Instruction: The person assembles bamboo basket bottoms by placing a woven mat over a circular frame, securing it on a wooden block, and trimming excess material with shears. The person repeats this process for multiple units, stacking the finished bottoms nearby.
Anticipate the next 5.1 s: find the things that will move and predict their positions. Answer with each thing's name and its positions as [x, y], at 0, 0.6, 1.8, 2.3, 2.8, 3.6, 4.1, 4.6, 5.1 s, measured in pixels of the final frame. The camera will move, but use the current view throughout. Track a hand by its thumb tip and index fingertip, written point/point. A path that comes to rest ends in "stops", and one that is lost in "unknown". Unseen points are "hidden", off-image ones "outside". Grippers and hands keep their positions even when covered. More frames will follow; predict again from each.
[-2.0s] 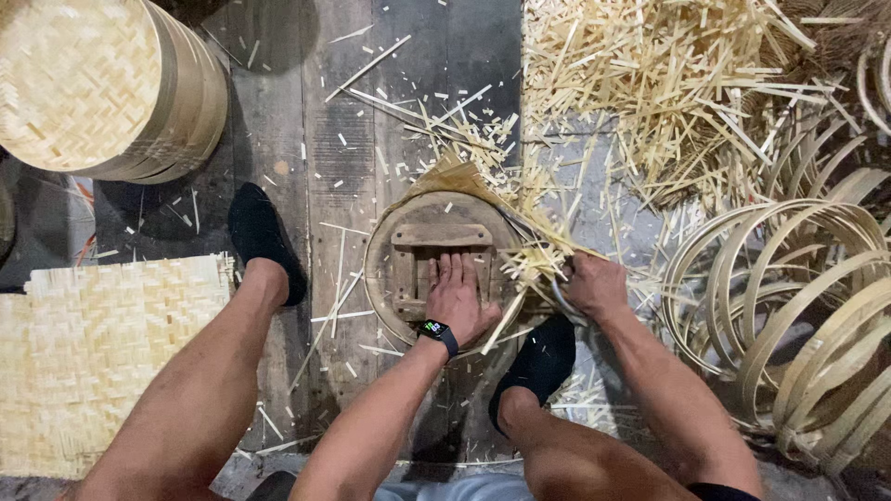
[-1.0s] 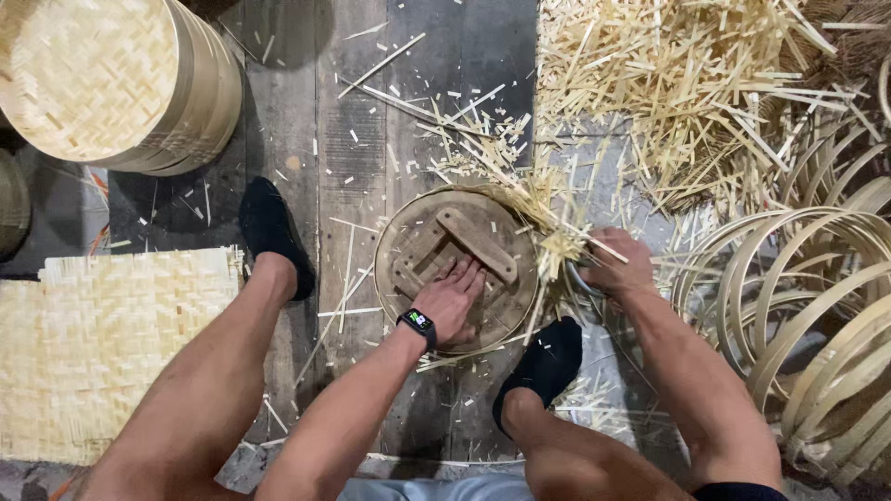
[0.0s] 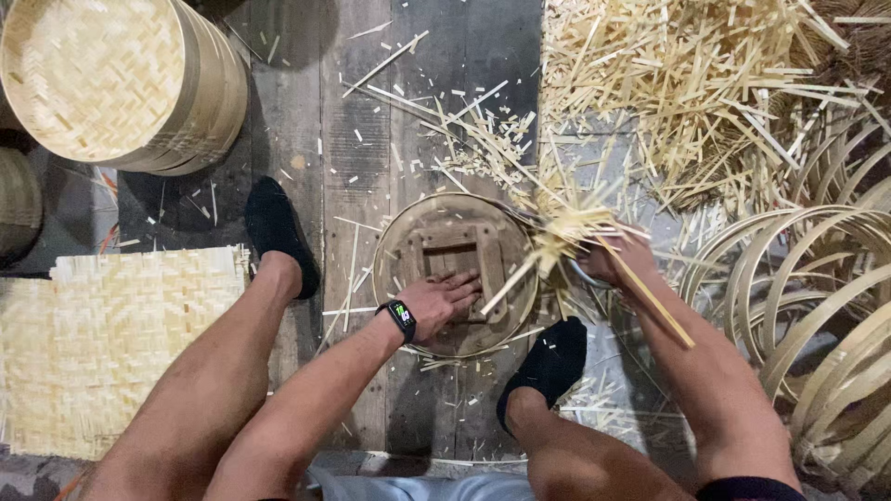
round wooden mold block: [457, 274] [457, 277] [468, 278] [456, 275] [464, 261] [465, 264] [518, 275] [529, 265] [493, 280]
metal shears: [571, 250] [576, 215] [614, 235] stops
round woven bamboo tray: [457, 274] [457, 277] [465, 278] [458, 275] [463, 262] [465, 265] [484, 258] [416, 201] [481, 257]
bunch of bamboo trimmings: [571, 230] [576, 192] hidden hidden hidden hidden hidden hidden hidden
left hand: [442, 343]/[471, 294] [450, 316]/[478, 296] [494, 208]/[486, 199] [398, 228]/[392, 227] [393, 274]/[387, 280] [420, 302]/[415, 299] [431, 273]/[420, 240] [299, 158]/[313, 166] [411, 181]/[397, 168]
right hand: [573, 254]/[584, 238] [591, 210]/[593, 209] [527, 269]/[530, 273] [525, 299]/[528, 296] [543, 278]/[549, 266] [517, 278]/[532, 258] [559, 246]/[532, 232] [566, 271]/[539, 254] [584, 257]/[599, 234]

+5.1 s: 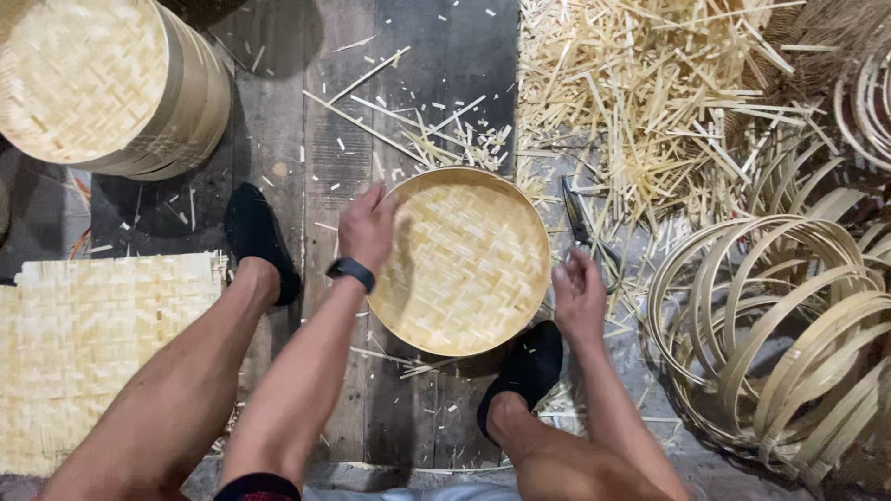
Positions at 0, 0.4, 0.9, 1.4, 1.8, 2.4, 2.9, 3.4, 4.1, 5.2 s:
round wooden mold block: [487, 268] [473, 265] [455, 262] stops
round woven bamboo tray: [458, 262] [453, 260] [504, 259] [112, 76] [27, 82] [63, 108] stops
square woven bamboo mat: [114, 348] [114, 348] [114, 348] [114, 348] [114, 348] [114, 348] [114, 348] [92, 351] outside [468, 267]
left hand: [394, 198]/[381, 185] [499, 351]/[504, 320] [463, 360]/[479, 330] [182, 196]/[195, 182] [126, 168]/[134, 147] [213, 225]/[213, 221] [268, 261]/[266, 261] [68, 351]/[72, 347] outside [381, 280]/[375, 278]
right hand: [557, 270]/[571, 249] [532, 210]/[534, 207] [658, 264]/[647, 257] [576, 326]/[583, 312] [527, 351]/[536, 335] [587, 400]/[589, 387] [554, 394]/[552, 394] [574, 373]/[573, 365] [554, 364]/[551, 356] [540, 299]/[545, 286]

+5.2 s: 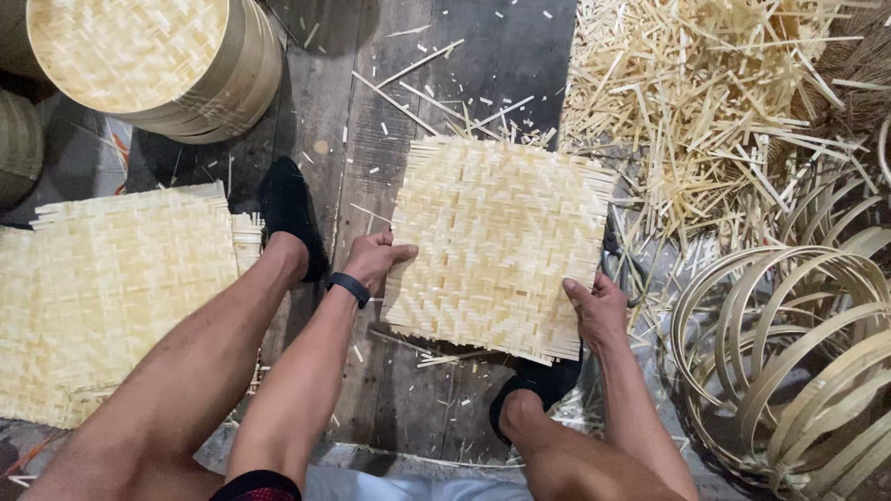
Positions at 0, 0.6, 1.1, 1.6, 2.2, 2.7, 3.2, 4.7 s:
square woven bamboo mat: [498, 248] [479, 241] [514, 261] [476, 239] [462, 234] [475, 246] stops
thin bamboo hoop: hidden hidden hidden hidden hidden outside [715, 262] [540, 251]
left hand: [413, 251]/[407, 248] [402, 251]/[394, 248] [476, 318]/[472, 319] [402, 252]/[381, 254] [394, 239]/[356, 218] [390, 219]/[336, 197] [452, 179]/[500, 169] [377, 180]/[412, 217]
right hand: [567, 284]/[572, 273] [474, 296]/[478, 253] [478, 298]/[485, 259] [476, 291]/[481, 248] outside outside outside [747, 238]/[684, 233]

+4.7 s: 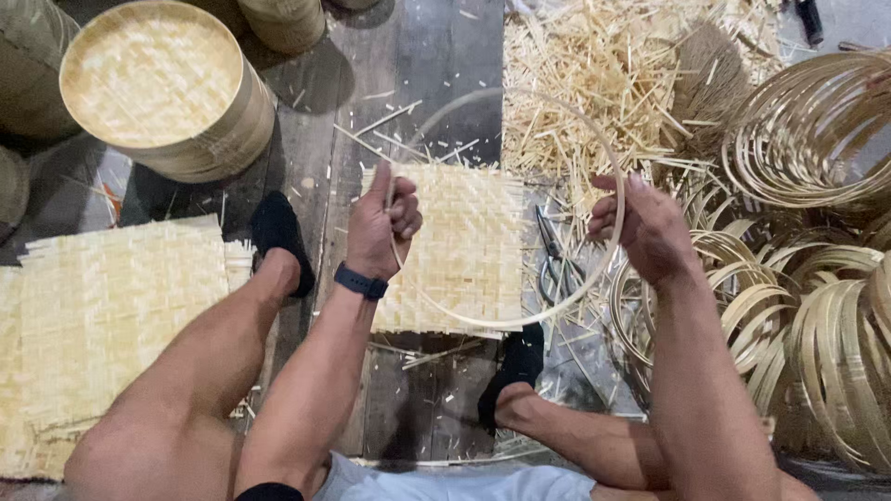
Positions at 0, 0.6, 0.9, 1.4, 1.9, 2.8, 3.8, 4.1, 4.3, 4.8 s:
thin bamboo hoop: [504, 207] [524, 316] [525, 316] [513, 297] [502, 228] [447, 247] [432, 252] stops
left hand: [378, 167]/[406, 192] [469, 213]/[476, 238] [478, 213]/[472, 251] [462, 210]/[453, 244] [385, 184]/[400, 216] [371, 245]/[366, 238] [361, 248]/[353, 243] [363, 250]/[358, 245] stops
right hand: [632, 176]/[596, 186] [509, 237]/[546, 223] [494, 224]/[551, 242] [550, 196]/[570, 227] [624, 192]/[596, 216] [517, 249]/[522, 232] [503, 249]/[509, 245] stops

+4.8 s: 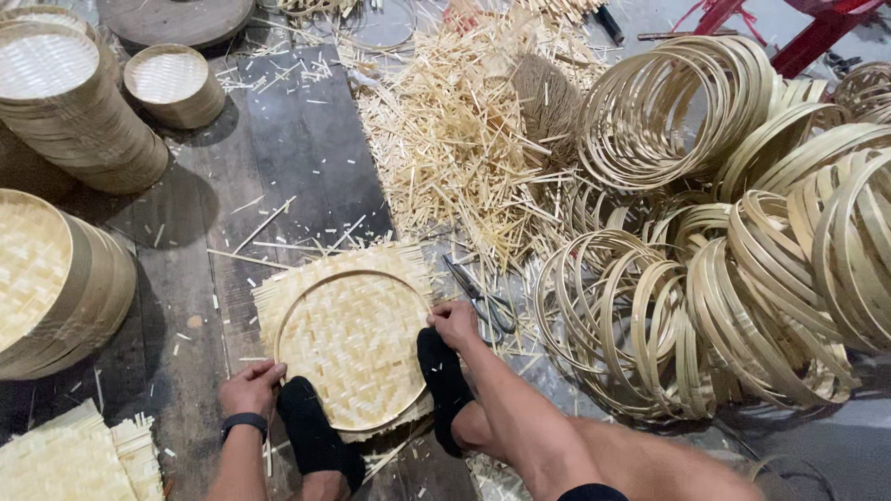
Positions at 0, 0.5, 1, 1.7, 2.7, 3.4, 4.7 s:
square woven bamboo mat: [351, 344] [357, 327] [364, 322] [355, 321] [360, 334] [365, 333] [362, 341]
thin bamboo hoop: [354, 349] [369, 336] [371, 330] [357, 324] [366, 336] [367, 334] [361, 340]
left hand: [284, 364]/[277, 361] [340, 274]/[340, 264] [341, 261]/[339, 257] [334, 259]/[338, 267] [346, 259]/[335, 276] [346, 263]/[329, 265] [287, 339]/[286, 354]
right hand: [431, 319]/[434, 313] [350, 429]/[340, 370] [348, 405]/[343, 375] [349, 255]/[352, 258] [392, 254]/[408, 266] [364, 247]/[380, 244] [283, 314]/[316, 303]

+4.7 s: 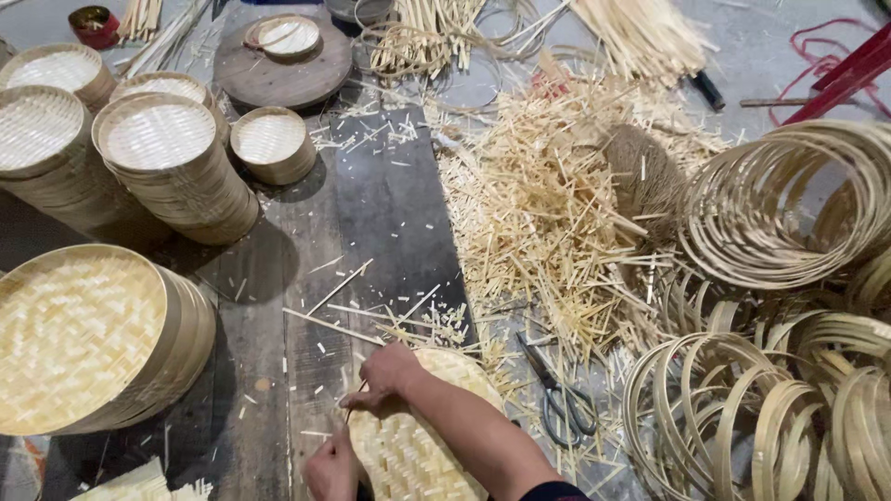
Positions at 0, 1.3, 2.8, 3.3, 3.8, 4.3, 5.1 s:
metal shears: [554, 391] [554, 391] [554, 391] [554, 391] [543, 396] [558, 456] [515, 422]
square woven bamboo mat: [422, 434] [413, 438] [431, 455] [448, 455] [442, 456] [428, 447] [425, 449]
thin bamboo hoop: [422, 434] [413, 441] [431, 455] [447, 452] [442, 453] [427, 444] [424, 446]
left hand: [343, 422]/[340, 436] [347, 452]/[327, 452] [351, 447]/[334, 453] [426, 481]/[386, 442] [482, 447]/[428, 417] [476, 470]/[456, 424] [462, 484]/[459, 425]
right hand: [347, 407]/[379, 391] [486, 429]/[493, 409] [499, 421]/[507, 405] [470, 454]/[460, 401] [546, 417]/[562, 394] [554, 474]/[571, 466] [523, 431]/[543, 428]

